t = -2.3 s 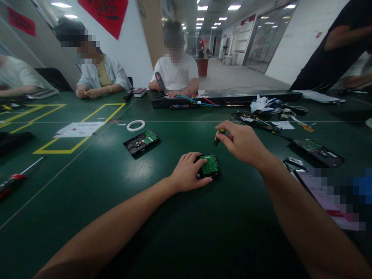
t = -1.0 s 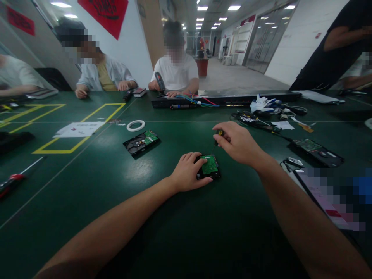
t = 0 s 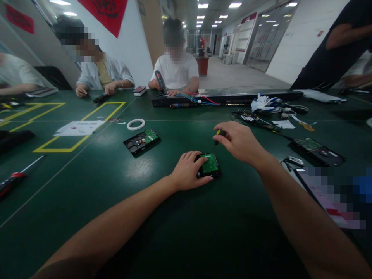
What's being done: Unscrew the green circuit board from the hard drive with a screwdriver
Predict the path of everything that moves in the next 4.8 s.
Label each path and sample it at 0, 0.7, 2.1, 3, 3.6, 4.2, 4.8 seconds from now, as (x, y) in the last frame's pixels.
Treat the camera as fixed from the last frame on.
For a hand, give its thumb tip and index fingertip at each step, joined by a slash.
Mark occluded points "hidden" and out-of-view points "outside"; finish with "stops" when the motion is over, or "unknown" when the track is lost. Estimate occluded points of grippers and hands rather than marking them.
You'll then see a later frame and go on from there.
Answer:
right hand: (215, 137)/(213, 131) (218, 134)/(214, 130) (218, 133)/(216, 131) (218, 134)/(216, 131) (224, 134)/(214, 133) (218, 134)/(215, 131) (220, 134)/(214, 133)

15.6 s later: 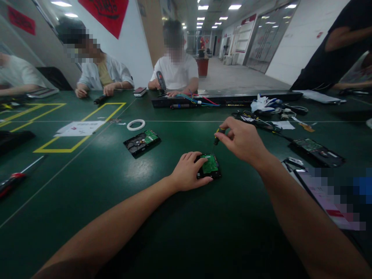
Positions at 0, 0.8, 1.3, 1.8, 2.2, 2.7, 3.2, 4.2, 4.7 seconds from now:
right hand: (218, 134)/(222, 132) (220, 135)/(222, 130) (217, 137)/(220, 132) (223, 137)/(217, 133) (221, 135)/(220, 132) (219, 136)/(220, 132) (221, 137)/(215, 134) stops

